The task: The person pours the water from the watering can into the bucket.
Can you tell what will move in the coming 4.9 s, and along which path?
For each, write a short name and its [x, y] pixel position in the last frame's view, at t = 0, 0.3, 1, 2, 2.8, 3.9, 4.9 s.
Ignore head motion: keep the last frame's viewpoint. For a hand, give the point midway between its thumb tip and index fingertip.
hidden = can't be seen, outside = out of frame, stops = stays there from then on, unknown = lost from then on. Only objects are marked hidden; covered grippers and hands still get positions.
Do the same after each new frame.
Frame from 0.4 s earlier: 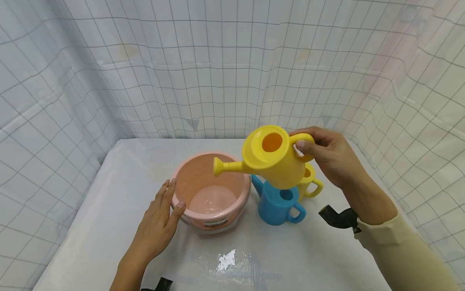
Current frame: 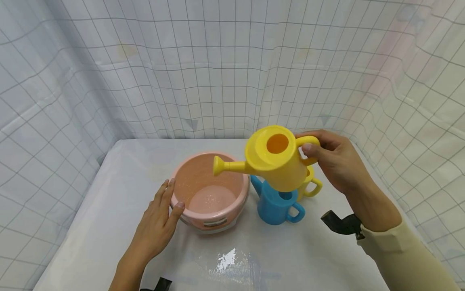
yellow watering can: [278, 158] [279, 162] [284, 181] [282, 196] [282, 214] [272, 234] [268, 240]
right hand: [292, 144] [298, 150] [303, 170] [302, 188] [302, 205] [290, 224] [284, 230]

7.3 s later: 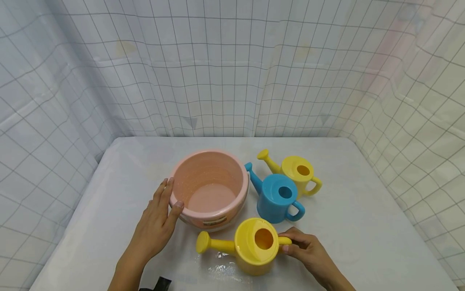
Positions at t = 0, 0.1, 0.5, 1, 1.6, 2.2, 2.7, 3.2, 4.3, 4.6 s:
right hand: [270, 240] [269, 241] [270, 241] [280, 231] [289, 223] [297, 212] [297, 208] [293, 205] [286, 204] [286, 204]

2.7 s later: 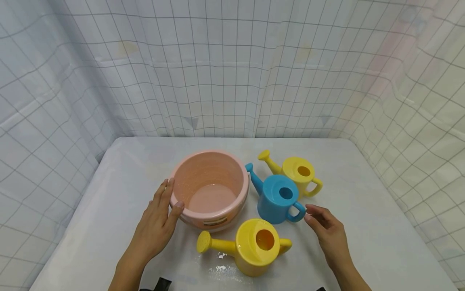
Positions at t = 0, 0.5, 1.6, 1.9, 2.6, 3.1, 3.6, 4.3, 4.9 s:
blue watering can: [278, 199] [278, 199] [278, 199] [278, 199] [280, 200] [282, 202] [286, 204] [289, 205] [289, 205]
right hand: [298, 209] [294, 206] [286, 205] [286, 204] [289, 205] [293, 205] [296, 205] [300, 204] [301, 204]

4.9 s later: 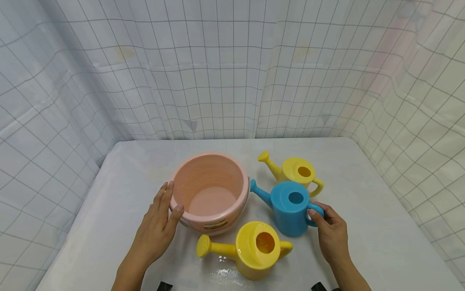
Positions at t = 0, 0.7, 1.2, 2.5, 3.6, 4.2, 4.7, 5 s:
blue watering can: [290, 207] [298, 203] [304, 199] [302, 184] [294, 179] [290, 177] [287, 174] [285, 173]
right hand: [302, 205] [312, 201] [320, 196] [321, 180] [311, 171] [306, 168] [302, 163] [297, 160]

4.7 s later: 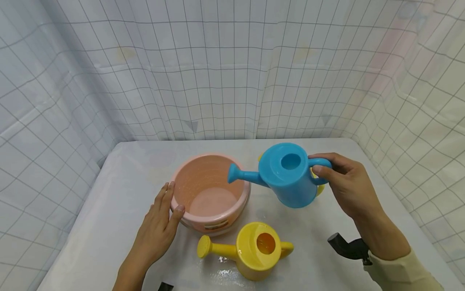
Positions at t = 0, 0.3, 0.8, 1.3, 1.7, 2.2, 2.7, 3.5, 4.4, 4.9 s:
blue watering can: [288, 175] [286, 174] [284, 171] [282, 169] [279, 168] [277, 163] [275, 161] [273, 160] stops
right hand: [304, 163] [299, 161] [294, 158] [291, 155] [287, 152] [282, 146] [279, 144] [274, 142] unknown

